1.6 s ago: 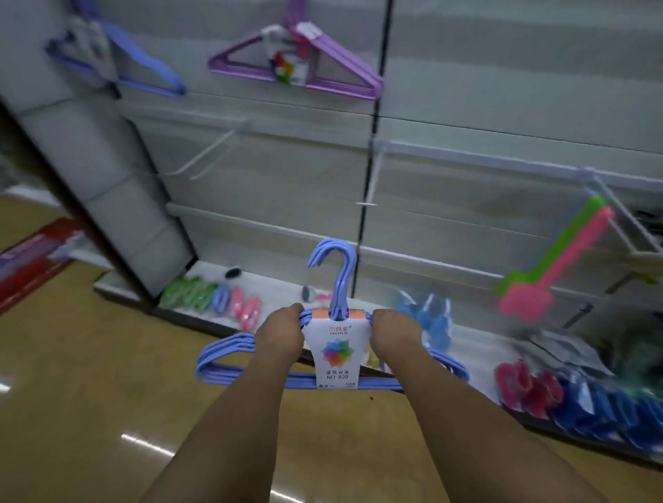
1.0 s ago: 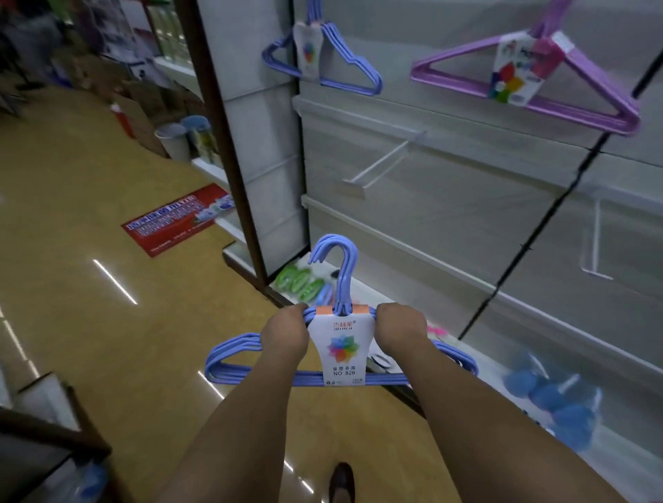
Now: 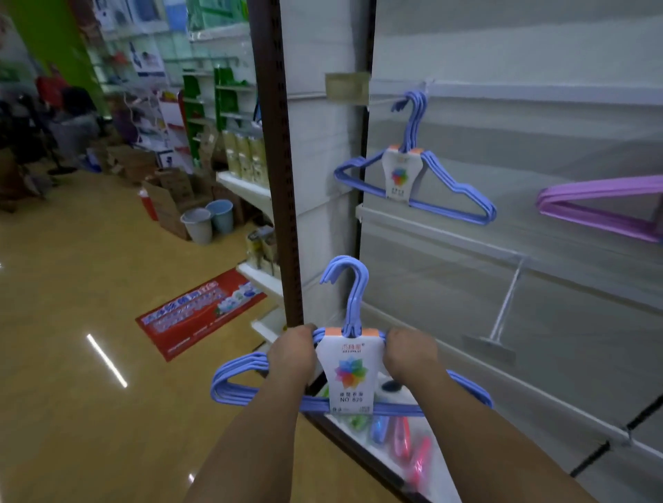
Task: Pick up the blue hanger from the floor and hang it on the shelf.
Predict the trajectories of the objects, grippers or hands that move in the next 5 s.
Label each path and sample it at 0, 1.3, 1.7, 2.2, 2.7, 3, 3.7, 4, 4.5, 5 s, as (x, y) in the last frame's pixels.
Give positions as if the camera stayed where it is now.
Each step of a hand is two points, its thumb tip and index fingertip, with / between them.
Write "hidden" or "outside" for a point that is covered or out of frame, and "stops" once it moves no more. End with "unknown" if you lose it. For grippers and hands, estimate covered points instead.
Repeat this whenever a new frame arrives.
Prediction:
bundle of blue hangers with white label: (350, 371) (389, 183) (375, 175) (377, 180) (385, 177) (385, 178) (395, 175) (396, 175) (389, 173) (379, 171)
left hand: (303, 341)/(314, 333) (367, 153)/(377, 140) (357, 163)/(365, 147) (360, 155)/(366, 139) (376, 162)/(383, 152) (385, 149)/(387, 156) (385, 159)/(387, 163) (391, 159)/(390, 166) (388, 168)/(381, 147) (432, 240)/(434, 220)
right hand: (395, 343)/(394, 337) (442, 173)/(442, 174) (422, 169)/(419, 171) (422, 172)/(424, 170) (401, 156)/(423, 151) (401, 156)/(425, 154) (414, 161)/(425, 167) (411, 157)/(428, 167) (412, 174)/(441, 162) (461, 266)/(489, 271)

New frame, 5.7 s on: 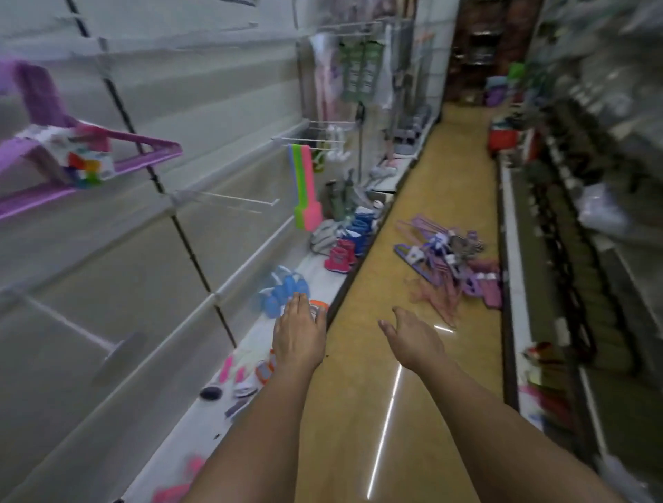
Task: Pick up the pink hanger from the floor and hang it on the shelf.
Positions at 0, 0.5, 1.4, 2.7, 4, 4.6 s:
bunch of loose pink hangers: (439, 296) (439, 296) (439, 296) (439, 296) (427, 290) (428, 295)
left hand: (320, 304)/(302, 288) (384, 258)/(371, 250) (453, 216)/(442, 215) (443, 216)/(435, 218) (427, 282)/(417, 279) (437, 290)/(422, 290)
right hand: (382, 317)/(394, 311) (436, 275)/(451, 274) (492, 227)/(501, 230) (470, 215)/(475, 219) (437, 283)/(439, 280) (435, 288)/(441, 283)

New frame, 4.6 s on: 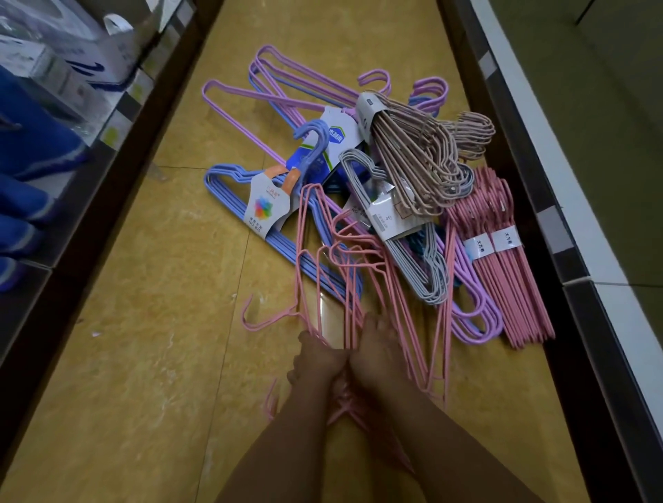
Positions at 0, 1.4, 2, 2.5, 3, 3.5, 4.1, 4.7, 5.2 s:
bunch of loose pink hangers: (331, 337) (303, 350) (304, 344) (295, 364) (270, 361) (338, 283) hidden hidden hidden
left hand: (358, 347)/(310, 337) (285, 343)/(282, 344) (309, 335)/(295, 354) (279, 360)/(271, 360) (260, 373)/(248, 372) (250, 328)/(238, 377) unknown
right hand: (351, 346)/(367, 308) (324, 353)/(337, 330) (341, 332)/(337, 337) (314, 343)/(317, 340) (284, 361)/(285, 359) (365, 238)/(353, 249) unknown

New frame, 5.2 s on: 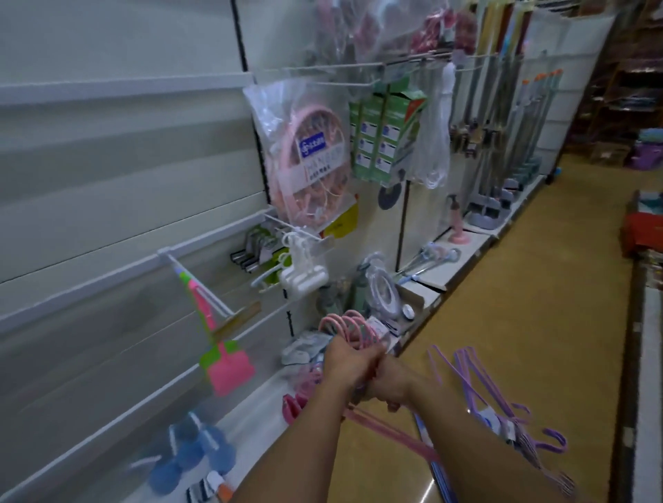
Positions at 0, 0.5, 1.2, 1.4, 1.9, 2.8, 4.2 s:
bunch of loose pink hangers: (363, 394) (269, 447) outside outside hidden hidden hidden
left hand: (385, 345)/(373, 344) (297, 390)/(288, 391) outside outside unknown
right hand: (367, 398)/(366, 389) (294, 424)/(288, 423) outside outside unknown

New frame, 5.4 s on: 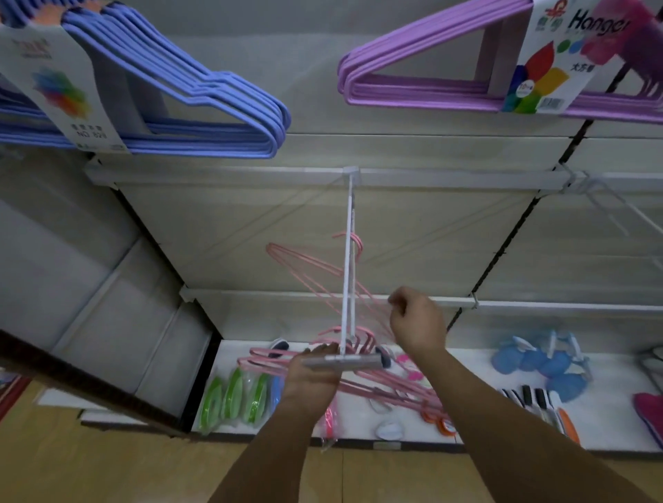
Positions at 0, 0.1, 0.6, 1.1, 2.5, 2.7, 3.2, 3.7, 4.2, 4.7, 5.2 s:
bunch of loose pink hangers: (357, 379) (361, 387) (385, 428) (375, 418) (366, 345) (380, 349) (364, 335) (346, 296) (347, 276) (346, 283) (347, 289)
left hand: (347, 369)/(347, 368) (343, 360)/(346, 366) (336, 382)/(352, 350) (339, 385)/(355, 356) (366, 354)/(367, 348) (368, 358)/(373, 359) (351, 347)/(352, 337) (331, 299)/(334, 294) (332, 279)/(338, 278) (334, 286)/(345, 264) (327, 300)/(328, 269)
right hand: (399, 309)/(388, 303) (384, 345)/(380, 357) (390, 377)/(392, 390) (407, 345)/(407, 357) (384, 352)/(381, 336) (390, 343)/(384, 340) (379, 289)/(379, 289) (355, 275)/(366, 272) (354, 265)/(355, 241) (365, 294)/(375, 271) (385, 308)/(395, 284)

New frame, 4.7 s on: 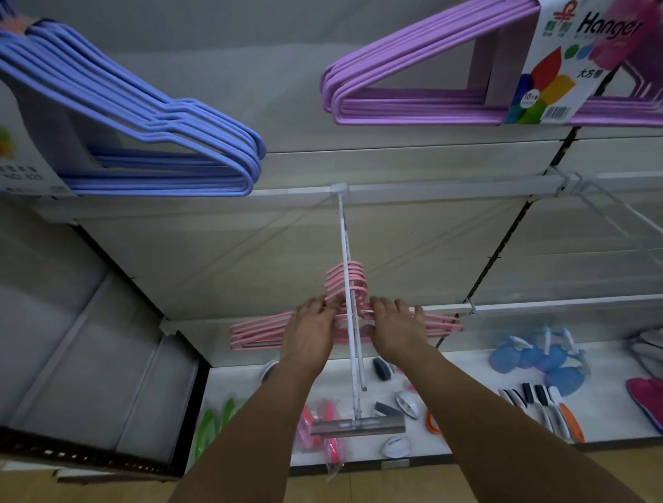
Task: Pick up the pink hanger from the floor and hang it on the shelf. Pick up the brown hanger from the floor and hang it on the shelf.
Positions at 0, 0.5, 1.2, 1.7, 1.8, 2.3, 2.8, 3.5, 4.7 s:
bunch of loose pink hangers: (348, 319) (351, 329) (419, 387) hidden hidden hidden hidden hidden hidden
left hand: (331, 315)/(341, 289) (325, 333)/(324, 298) outside/(633, 443) outside outside outside outside unknown
right hand: (366, 320)/(373, 292) (389, 335)/(396, 306) outside unknown

